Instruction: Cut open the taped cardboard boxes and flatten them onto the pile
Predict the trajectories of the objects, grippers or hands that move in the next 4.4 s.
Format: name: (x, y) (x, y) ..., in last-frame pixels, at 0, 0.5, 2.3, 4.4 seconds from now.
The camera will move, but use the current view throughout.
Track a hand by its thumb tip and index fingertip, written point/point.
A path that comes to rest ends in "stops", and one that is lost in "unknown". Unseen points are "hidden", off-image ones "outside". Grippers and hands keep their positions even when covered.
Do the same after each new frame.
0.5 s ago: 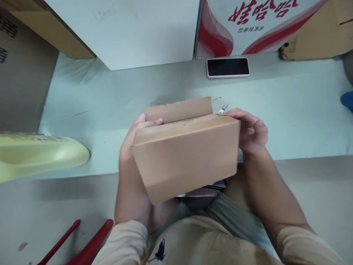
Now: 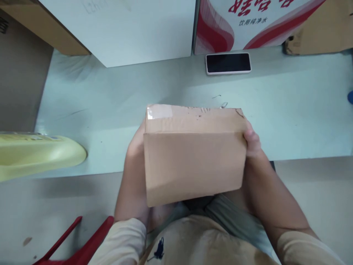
small brown cardboard box: (194, 156) (193, 147) (172, 110) hidden
right hand: (244, 130)/(217, 114) (237, 115)/(220, 103) (230, 115)/(234, 108) (199, 149)/(201, 152)

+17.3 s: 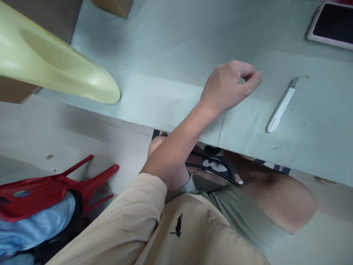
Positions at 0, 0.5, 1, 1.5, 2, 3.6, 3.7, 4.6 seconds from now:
small taped brown cardboard box: (113, 7) (113, 7) (113, 7) outside (224, 37) (246, 93) (242, 88) (232, 77)
left hand: (264, 72)/(241, 93) (268, 64)/(245, 86) unknown

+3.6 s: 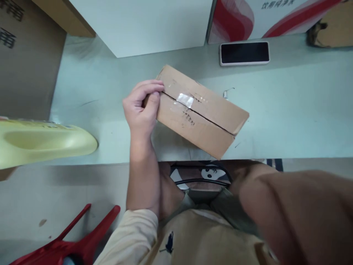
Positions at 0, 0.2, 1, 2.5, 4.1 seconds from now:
white utility knife: (226, 95) (226, 95) (226, 95) hidden (259, 129)
small taped brown cardboard box: (200, 112) (198, 108) (186, 102) (194, 83) (205, 89)
left hand: (162, 89)/(161, 93) (158, 91)/(157, 90) (141, 90)/(143, 84) (166, 94)/(164, 94) (199, 122)/(200, 97)

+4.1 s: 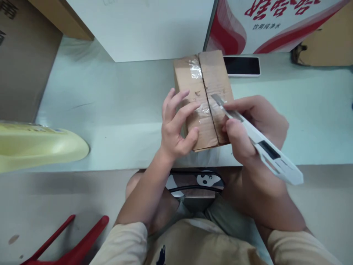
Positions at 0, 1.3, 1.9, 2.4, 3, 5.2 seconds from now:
white utility knife: (258, 141) (252, 138) (259, 142) (291, 146) (222, 115) hidden
small taped brown cardboard box: (204, 99) (204, 100) (203, 99) (205, 99) (194, 90) hidden
left hand: (199, 131)/(200, 107) (208, 152)/(208, 124) (208, 154)/(209, 125) (212, 156)/(208, 123) (180, 131)/(163, 99) unknown
right hand: (224, 120)/(221, 116) (221, 120)/(222, 117) (223, 126)/(222, 123) (253, 136)/(260, 137) (217, 120)/(218, 113) unknown

